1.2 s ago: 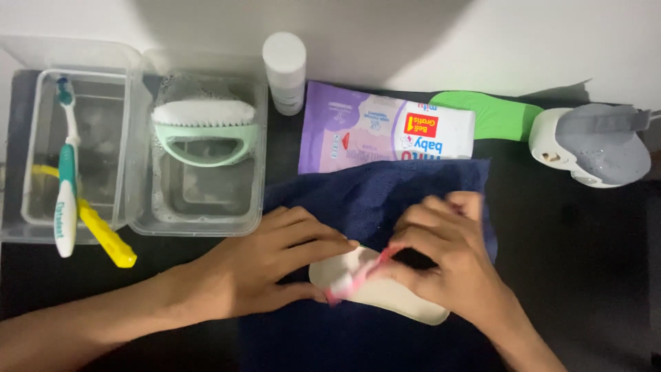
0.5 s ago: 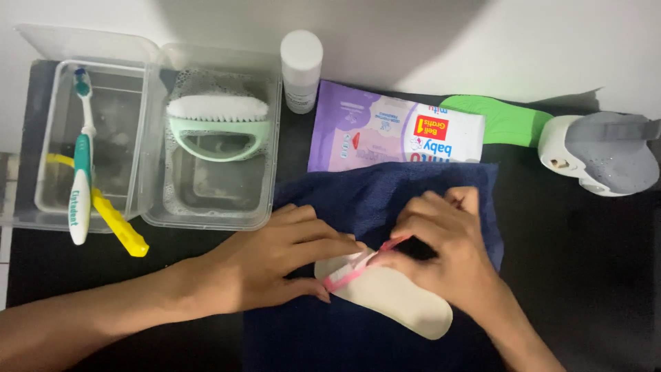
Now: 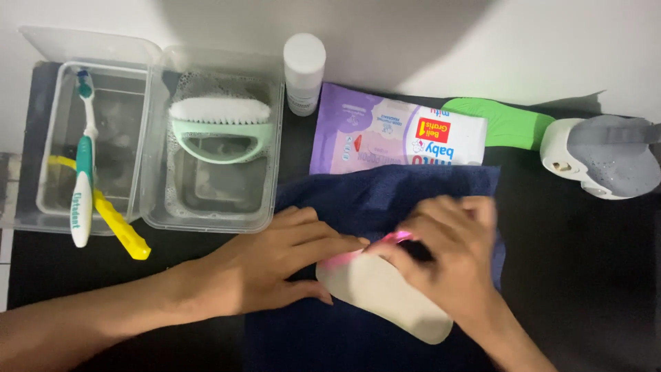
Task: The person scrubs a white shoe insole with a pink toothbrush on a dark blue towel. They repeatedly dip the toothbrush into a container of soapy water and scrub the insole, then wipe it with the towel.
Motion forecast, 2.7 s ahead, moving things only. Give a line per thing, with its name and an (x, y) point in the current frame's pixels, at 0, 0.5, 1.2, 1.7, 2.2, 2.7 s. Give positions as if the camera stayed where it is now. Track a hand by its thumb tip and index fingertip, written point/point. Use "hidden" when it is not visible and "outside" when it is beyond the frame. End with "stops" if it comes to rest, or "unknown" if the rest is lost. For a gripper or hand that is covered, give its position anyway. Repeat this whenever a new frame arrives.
pink toothbrush: (390, 239) (382, 243) (387, 236) (382, 246) (390, 253) (400, 257)
right hand: (361, 254)/(395, 243) (362, 253)/(394, 242) (361, 249)/(385, 243) (364, 250)/(389, 245) (372, 255)/(403, 250) (387, 256)/(399, 262)

